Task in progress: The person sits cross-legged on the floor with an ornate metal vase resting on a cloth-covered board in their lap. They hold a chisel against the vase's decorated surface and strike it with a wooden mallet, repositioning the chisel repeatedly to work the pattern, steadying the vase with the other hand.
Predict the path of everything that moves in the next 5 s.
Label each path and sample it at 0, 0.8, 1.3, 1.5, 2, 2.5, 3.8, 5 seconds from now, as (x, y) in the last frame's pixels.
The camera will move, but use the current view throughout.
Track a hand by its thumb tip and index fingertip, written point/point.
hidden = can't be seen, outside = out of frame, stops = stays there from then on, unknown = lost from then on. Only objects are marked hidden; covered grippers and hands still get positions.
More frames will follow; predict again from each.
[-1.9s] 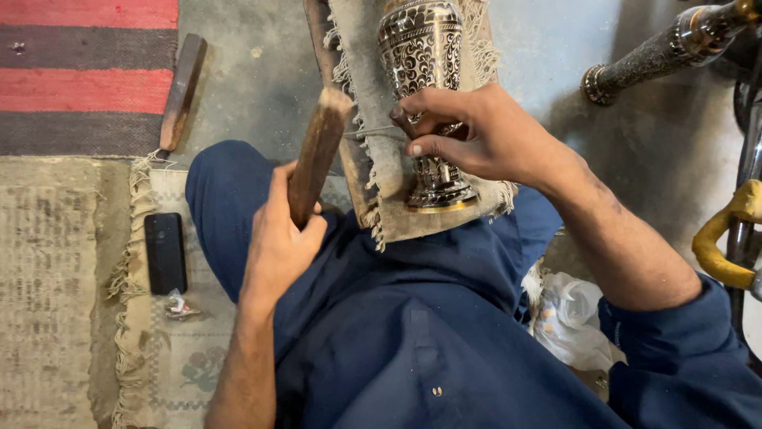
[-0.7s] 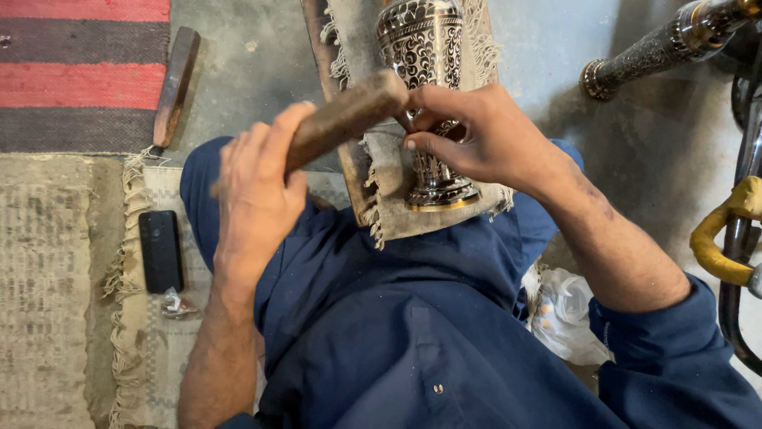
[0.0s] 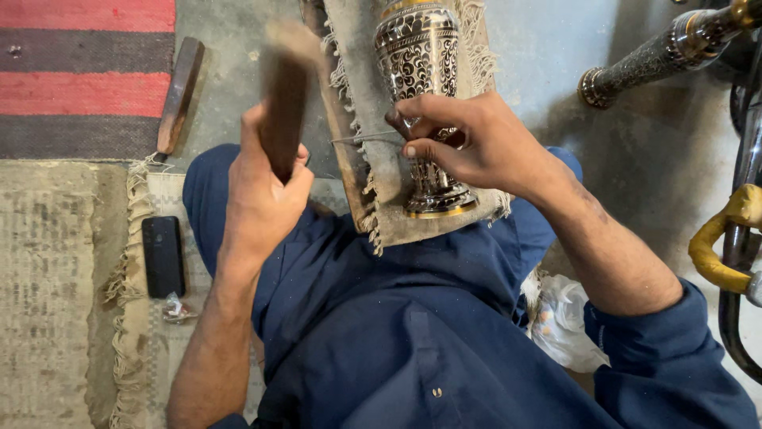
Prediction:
wooden mallet stick: (283, 110) (295, 117) (294, 118) (273, 101) (336, 127) (312, 110) (310, 145) (361, 121)
small metal chisel: (401, 127) (404, 129) (427, 125) (428, 126) (427, 129) (430, 128) (455, 123) (446, 131)
left hand: (300, 166)/(298, 102) (299, 163)/(281, 96) (325, 177)/(304, 139) (312, 161)/(288, 120) (309, 158)/(315, 85) (304, 157)/(314, 86) (306, 187)/(302, 119) (329, 149)/(353, 75)
right hand: (412, 148)/(398, 110) (417, 149)/(399, 111) (434, 149)/(424, 105) (433, 151)/(423, 105) (430, 151)/(422, 116) (438, 146)/(424, 104) (451, 144)/(438, 106) (448, 149)/(439, 109)

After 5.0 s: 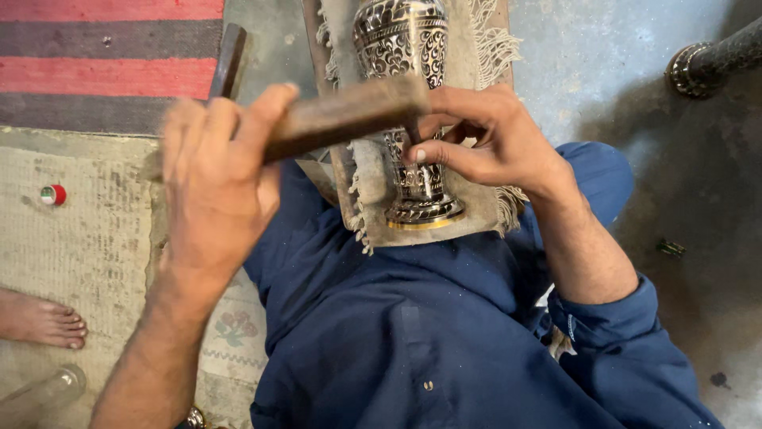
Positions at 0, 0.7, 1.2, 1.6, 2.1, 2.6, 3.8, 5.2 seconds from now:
wooden mallet stick: (298, 126) (288, 121) (247, 99) (293, 135) (314, 110) (323, 79) (301, 101) (294, 144)
small metal chisel: (413, 133) (416, 134) (419, 137) (417, 139) (438, 130) (436, 131) (438, 131) (547, 127)
left hand: (271, 154)/(272, 79) (252, 140)/(279, 75) (275, 157)/(243, 74) (263, 170)/(281, 99) (285, 160)/(294, 68) (284, 139)/(319, 42) (257, 116)/(308, 45) (292, 174)/(295, 123)
right hand: (415, 154)/(404, 108) (419, 154)/(401, 110) (422, 158)/(408, 116) (428, 155)/(409, 120) (436, 150)/(427, 113) (434, 153)/(429, 114) (436, 150)/(426, 109) (543, 150)/(565, 103)

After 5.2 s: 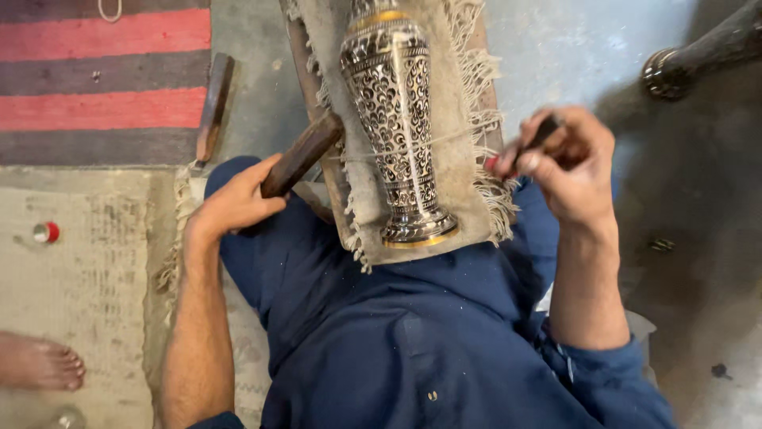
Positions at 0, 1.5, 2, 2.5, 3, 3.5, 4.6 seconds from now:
wooden mallet stick: (289, 168) (274, 170) (268, 166) (265, 165) (280, 174) (239, 156) (199, 180)
small metal chisel: (535, 143) (350, 168) (343, 170) (345, 164) (345, 169) (341, 164) (376, 158)
left hand: (289, 198)/(289, 148) (291, 212)/(276, 190) (289, 210)/(261, 158) (279, 205)/(252, 151) (274, 200)/(248, 141) (265, 194)/(246, 142) (276, 209)/(236, 154)
right hand: (532, 165)/(550, 120) (358, 193)/(340, 147) (348, 195)/(335, 151) (353, 186)/(337, 143) (353, 189)/(332, 145) (351, 186)/(332, 147) (377, 177)/(358, 132)

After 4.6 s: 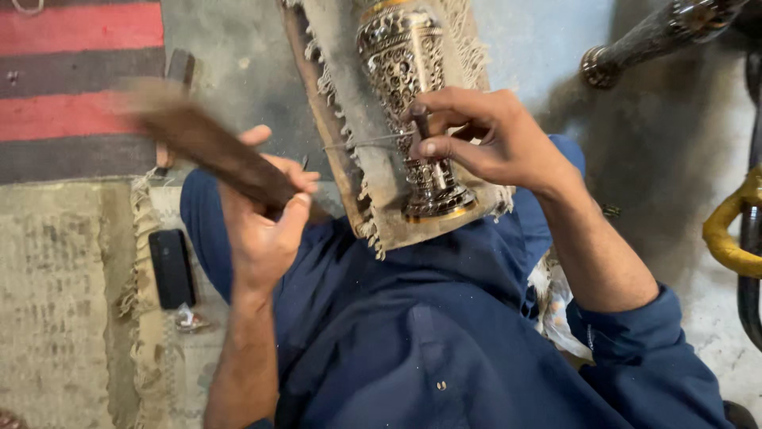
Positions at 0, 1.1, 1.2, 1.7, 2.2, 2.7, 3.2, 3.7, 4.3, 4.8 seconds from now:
wooden mallet stick: (229, 161) (312, 130) (306, 125) (310, 127) (313, 135) (243, 148) (262, 138) (349, 139) (334, 138) (310, 120)
small metal chisel: (423, 126) (416, 129) (415, 128) (418, 129) (424, 130) (409, 146) (437, 124) stops
left hand: (308, 190)/(269, 131) (297, 167)/(280, 94) (290, 167)/(285, 97) (297, 164)/(277, 97) (285, 170)/(301, 100) (297, 181)/(281, 129) (318, 195)/(288, 147) (318, 182)/(333, 106) (303, 176)/(322, 104) (302, 167)/(320, 97)
right hand: (422, 145)/(405, 101) (422, 151)/(411, 105) (423, 149)/(411, 104) (424, 150)/(412, 108) (425, 153)/(412, 112) (427, 162)/(404, 128) (441, 145)/(429, 110) (438, 151)/(424, 109) (437, 148)/(428, 110) (441, 146)/(426, 107)

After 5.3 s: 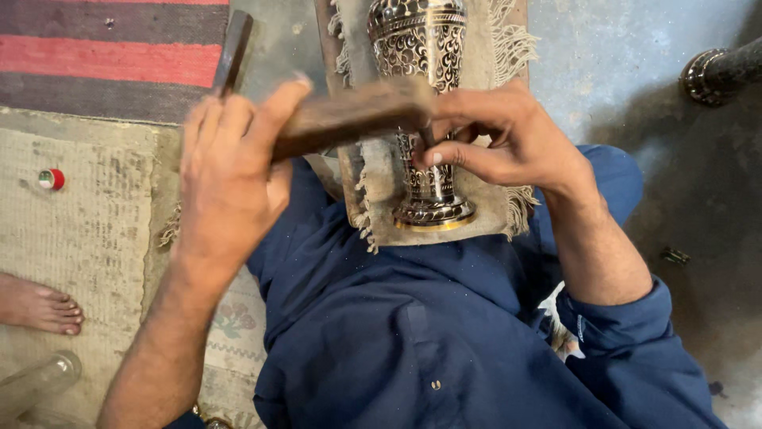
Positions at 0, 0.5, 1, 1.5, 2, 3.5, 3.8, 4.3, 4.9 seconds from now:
wooden mallet stick: (310, 124) (272, 128) (308, 126) (338, 97) (335, 104) (325, 92) (351, 80) (272, 102) (286, 147)
small metal chisel: (427, 137) (420, 148) (452, 129) (460, 130) (459, 133) (465, 129) (463, 134) (566, 77) (575, 145)
left hand: (276, 143)/(283, 74) (282, 166)/(282, 93) (295, 181)/(286, 103) (299, 158)/(312, 51) (295, 136)/(343, 48) (278, 115)/(339, 28) (313, 129)/(343, 21) (272, 167)/(257, 87) (367, 166)/(366, 132)
right hand: (432, 157)/(416, 119) (433, 165)/(413, 129) (457, 150)/(450, 110) (456, 149)/(451, 115) (453, 148)/(450, 113) (459, 149)/(454, 114) (455, 152)/(452, 122) (546, 97)/(558, 63) (562, 153)/(588, 117)

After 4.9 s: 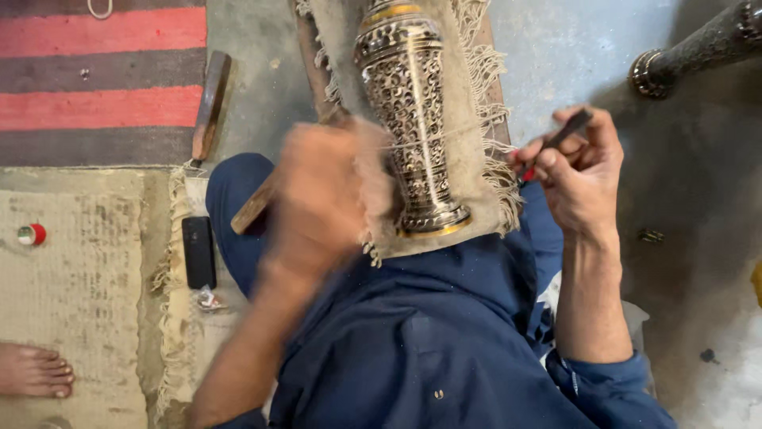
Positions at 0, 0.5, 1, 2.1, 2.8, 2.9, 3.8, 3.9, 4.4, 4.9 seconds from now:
wooden mallet stick: (283, 176) (283, 176) (283, 176) (282, 176) (277, 159) (254, 136) (277, 148) (263, 139) (290, 155) (257, 141)
small metal chisel: (552, 143) (534, 121) (404, 145) (367, 150) (370, 154) (368, 151) (367, 152) (368, 152) (372, 153) (397, 148)
left hand: (368, 182)/(365, 151) (480, 237)/(480, 213) (371, 221)/(362, 214) (282, 205)/(269, 148) (274, 186)/(253, 127) (277, 187)/(259, 128) (272, 183)/(251, 119) (274, 186)/(265, 125) (275, 183)/(272, 124) (310, 200)/(290, 156)
right hand: (542, 152)/(560, 118) (523, 126)/(539, 95) (408, 169)/(394, 127) (374, 176)/(360, 138) (380, 170)/(363, 131) (379, 169)/(362, 130) (377, 174)/(360, 134) (379, 174)/(362, 134) (389, 173)/(367, 136) (403, 176)/(382, 135)

